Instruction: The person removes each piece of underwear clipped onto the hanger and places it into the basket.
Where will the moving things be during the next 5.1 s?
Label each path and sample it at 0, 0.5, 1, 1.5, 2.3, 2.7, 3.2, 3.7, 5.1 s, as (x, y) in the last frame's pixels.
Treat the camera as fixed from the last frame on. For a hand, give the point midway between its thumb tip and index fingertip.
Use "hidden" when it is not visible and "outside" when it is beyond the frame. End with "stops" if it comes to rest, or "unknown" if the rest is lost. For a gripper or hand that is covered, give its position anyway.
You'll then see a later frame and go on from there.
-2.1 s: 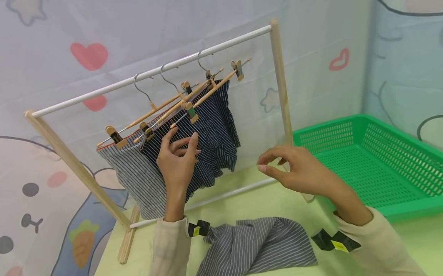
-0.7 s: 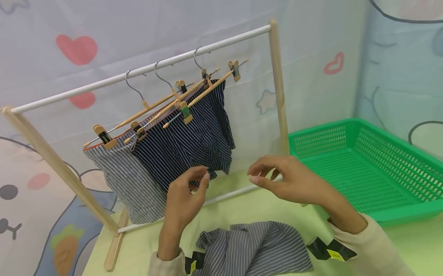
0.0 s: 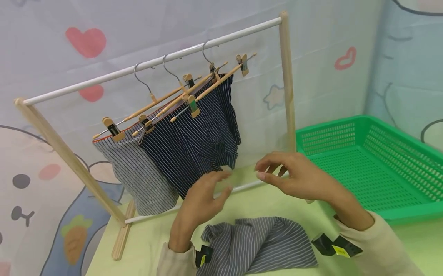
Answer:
gray striped underwear: (258, 246) (258, 246) (258, 246) (258, 246) (264, 246) (267, 248) (270, 254) (268, 253) (258, 208)
left hand: (237, 177) (243, 190) (249, 203) (253, 216) (257, 229) (263, 232) (259, 239) (263, 235) (255, 205)
right hand: (260, 172) (260, 171) (260, 177) (259, 189) (257, 194) (257, 194) (256, 196) (257, 204) (251, 198)

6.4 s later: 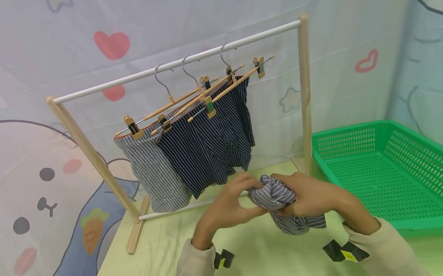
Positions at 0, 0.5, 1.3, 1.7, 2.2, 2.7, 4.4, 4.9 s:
gray striped underwear: (280, 201) (283, 196) (296, 173) (314, 154) (332, 146) (348, 144) hidden hidden
left hand: (269, 196) (267, 189) (260, 175) (253, 170) (244, 165) (239, 162) (233, 160) (232, 160)
right hand: (274, 198) (275, 192) (291, 166) (312, 150) (331, 142) (348, 140) unknown

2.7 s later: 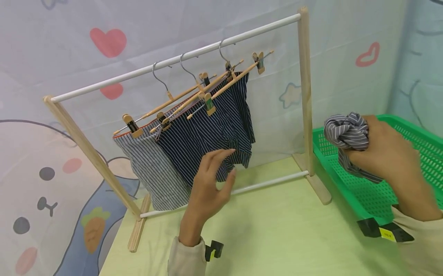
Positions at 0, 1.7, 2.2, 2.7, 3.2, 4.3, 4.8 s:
gray striped underwear: (349, 140) hidden hidden (371, 198) stops
left hand: (239, 160) (233, 158) (233, 158) (227, 157) (216, 150) (182, 142) (176, 137)

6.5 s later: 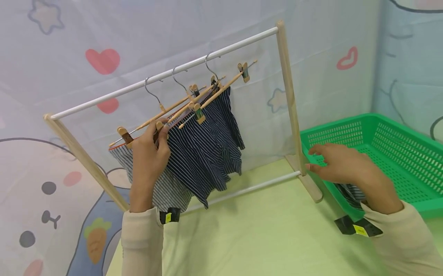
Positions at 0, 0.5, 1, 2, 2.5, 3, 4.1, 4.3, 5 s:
navy striped underwear: (203, 146) (200, 149) (201, 146) (201, 146) (196, 153) (202, 163) (212, 181) (215, 182) (229, 188)
wooden clip hanger: (191, 102) (192, 101) (187, 98) (183, 99) (183, 109) (191, 122) (206, 145) (210, 146) (233, 159)
left hand: (178, 124) (178, 122) (173, 120) (166, 121) (167, 129) (173, 142) (187, 162) (190, 163) (203, 169)
right hand: (306, 159) (306, 160) (304, 159) (304, 160) (304, 160) (303, 160) (296, 157) (293, 155) (277, 149)

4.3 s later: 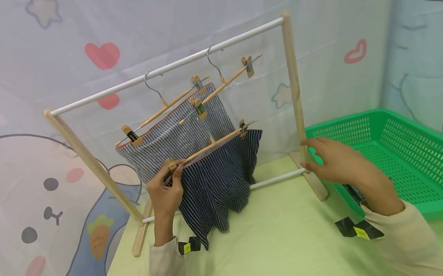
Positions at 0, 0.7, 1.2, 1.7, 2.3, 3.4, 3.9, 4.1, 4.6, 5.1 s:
navy striped underwear: (219, 181) (232, 187) (240, 189) (243, 191) (249, 197) (249, 199) (248, 198) (247, 196) (251, 191) (250, 192)
wooden clip hanger: (213, 144) (237, 158) (239, 158) (238, 160) (241, 165) (239, 167) (237, 166) (236, 163) (240, 159) (236, 161)
left hand: (192, 162) (206, 167) (205, 169) (206, 169) (211, 177) (209, 176) (207, 173) (207, 171) (212, 168) (209, 169)
right hand: (300, 153) (283, 147) (283, 142) (282, 143) (283, 147) (279, 150) (277, 147) (278, 145) (279, 143) (275, 143)

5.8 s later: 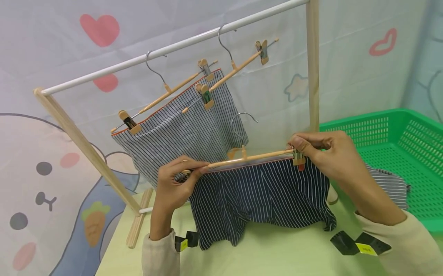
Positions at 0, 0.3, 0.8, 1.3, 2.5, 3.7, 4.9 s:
navy striped underwear: (258, 195) (259, 195) (259, 198) (244, 225) (246, 228) stops
wooden clip hanger: (245, 159) (246, 158) (248, 158) (253, 152) (244, 156) (249, 154) (250, 155)
left hand: (215, 167) (215, 167) (214, 161) (207, 158) (207, 159) (211, 156) (211, 159)

